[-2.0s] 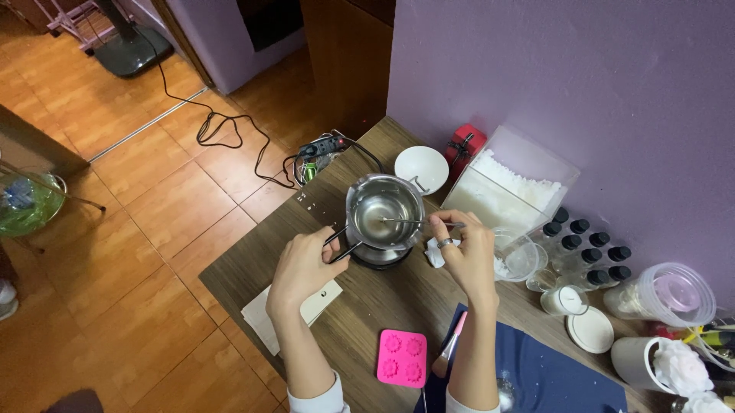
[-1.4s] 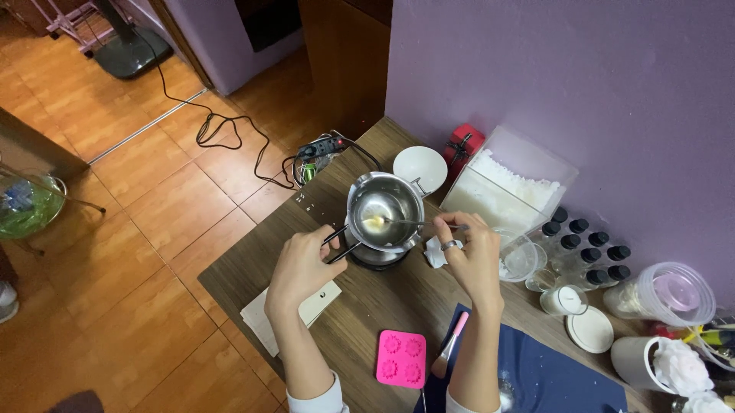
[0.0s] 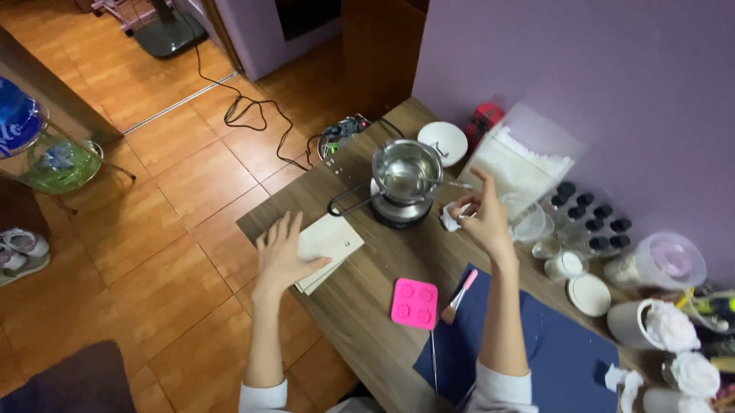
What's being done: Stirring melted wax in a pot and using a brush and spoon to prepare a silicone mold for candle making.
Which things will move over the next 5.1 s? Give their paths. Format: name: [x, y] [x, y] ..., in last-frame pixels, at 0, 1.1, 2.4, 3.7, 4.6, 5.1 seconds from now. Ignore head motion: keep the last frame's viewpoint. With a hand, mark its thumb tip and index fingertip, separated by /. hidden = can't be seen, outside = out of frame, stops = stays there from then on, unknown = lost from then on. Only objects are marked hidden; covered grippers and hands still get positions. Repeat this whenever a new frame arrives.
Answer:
steel melting pot with black handle: [407, 172] [407, 172] [407, 172] [421, 246] [429, 258] [426, 255]
metal stirring rod: [439, 181] [439, 181] [439, 181] [439, 181] [445, 282] [435, 257]
pale wooden board with hole: [325, 244] [390, 260] [402, 279] stops
pink silicone mold: [415, 304] [412, 307] [421, 336] stops
left hand: [332, 262]/[301, 213] [391, 293]/[384, 240] [378, 215]/[366, 175] [372, 271]/[373, 255] [392, 288]/[385, 255] [382, 300]/[358, 272]
right hand: [451, 210]/[473, 171] [416, 335]/[412, 289] [428, 301]/[440, 296] [459, 368]/[467, 339] [453, 311]/[457, 289] [442, 265]/[438, 259]

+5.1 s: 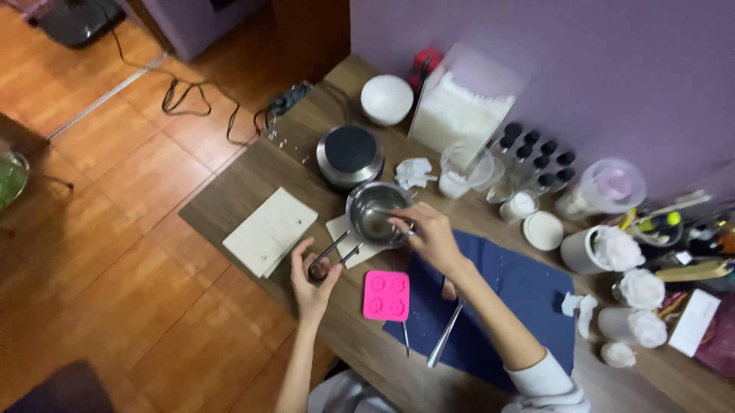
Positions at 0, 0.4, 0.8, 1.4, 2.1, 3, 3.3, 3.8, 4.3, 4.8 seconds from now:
left hand: [341, 265]/[313, 241] [350, 261]/[329, 245] stops
right hand: [392, 219]/[389, 214] [396, 216]/[401, 217] [393, 207]/[399, 209] [395, 208]/[402, 212] [373, 204]/[382, 215] [383, 206]/[395, 212] [380, 204]/[387, 207] [382, 211]/[387, 215] [393, 211]/[394, 209] [402, 198]/[401, 206]

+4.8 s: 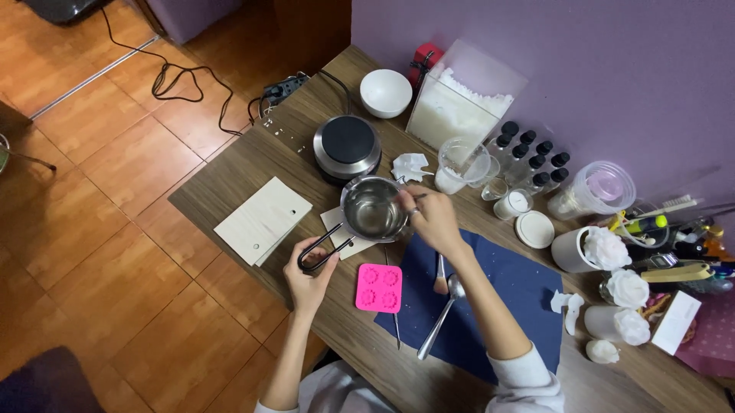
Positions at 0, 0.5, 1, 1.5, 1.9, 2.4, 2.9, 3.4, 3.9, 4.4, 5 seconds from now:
metal stirring rod: [392, 202] [394, 216] stops
pink silicone mold: [379, 288] [379, 288] [380, 286] [379, 294] [399, 309] [485, 330] [493, 319] [489, 316] [487, 316] [483, 311] [488, 293]
metal spoon: [442, 314] [442, 314] [442, 314] [442, 314] [442, 314] [442, 314] [436, 314] [413, 310] [406, 296] [411, 312] [411, 312]
left hand: [339, 253]/[321, 240] [321, 257]/[287, 247] [379, 319]/[389, 275] [377, 317]/[382, 279] [394, 335]/[403, 297] [475, 353]/[506, 317] [462, 298]/[463, 270] [449, 278]/[454, 271] [411, 266]/[419, 252] [309, 274]/[294, 300] [290, 240]/[258, 186]
right hand: [400, 192]/[398, 200] [415, 212]/[410, 208] [435, 242]/[445, 211] [532, 348]/[531, 331] [529, 370]/[528, 354] [476, 361]/[501, 300] [473, 347]/[503, 288] [475, 344]/[497, 295] [476, 342]/[498, 294] [476, 339]/[491, 283] [480, 320]/[494, 271]

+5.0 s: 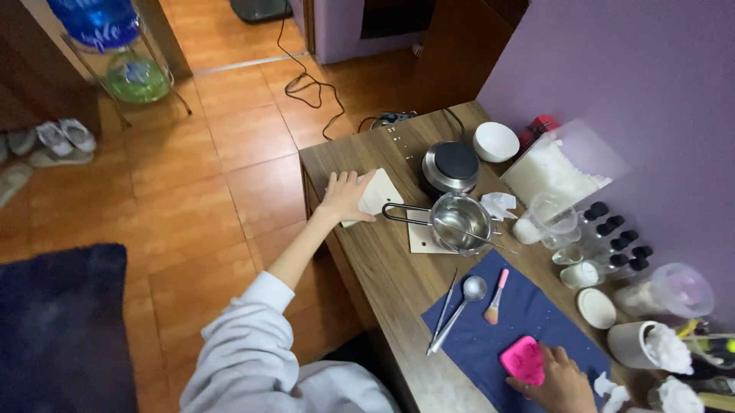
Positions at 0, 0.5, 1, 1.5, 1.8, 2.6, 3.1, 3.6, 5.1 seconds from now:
pale wooden board with hole: [371, 195] [467, 180] [515, 362] [539, 335] [540, 333] [529, 348] [512, 337] [521, 362] [542, 362]
pink silicone mold: [525, 361] [531, 380] [562, 394] [547, 390] [567, 404] [555, 365] [538, 349] [534, 348] [537, 360]
left hand: [375, 223]/[374, 169] [449, 237]/[455, 157] [477, 376]/[520, 350] [502, 351]/[534, 320] [509, 350]/[531, 317] [517, 376]/[571, 335] [514, 363]/[560, 325] [512, 362]/[562, 331] [528, 362]/[540, 347]
right hand: [508, 382]/[538, 343] [516, 405]/[546, 366] [545, 407]/[579, 377] [526, 402]/[565, 372] outside/[584, 392] [535, 388]/[567, 341] [523, 376]/[556, 331] [518, 375]/[558, 341] [548, 396]/[552, 375]

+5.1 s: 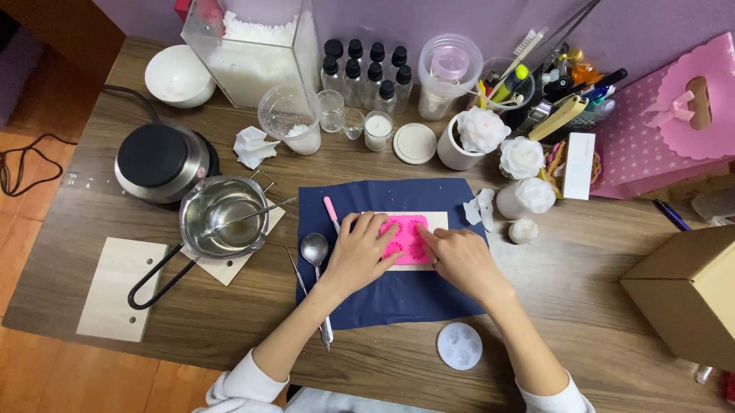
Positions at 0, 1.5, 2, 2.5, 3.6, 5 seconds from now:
left hand: [399, 252]/[396, 229] [389, 251]/[389, 233] [388, 234]/[393, 248] [383, 236]/[390, 243] [384, 241]/[384, 237] [397, 239]/[392, 238]
right hand: [434, 258]/[424, 237] [429, 250]/[431, 240] [432, 242]/[425, 239] [437, 249]/[428, 236] [438, 250]/[430, 245] [429, 246]/[426, 239]

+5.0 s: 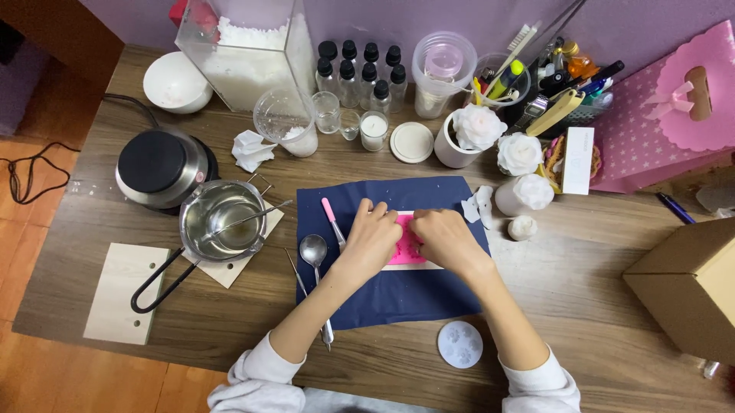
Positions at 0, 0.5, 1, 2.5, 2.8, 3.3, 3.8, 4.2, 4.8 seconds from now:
left hand: [396, 238]/[392, 237] [389, 241]/[387, 237] [385, 247]/[386, 224] [388, 236]/[391, 242] [388, 238]/[393, 238] [389, 248]/[393, 232] [389, 251]/[392, 229] stops

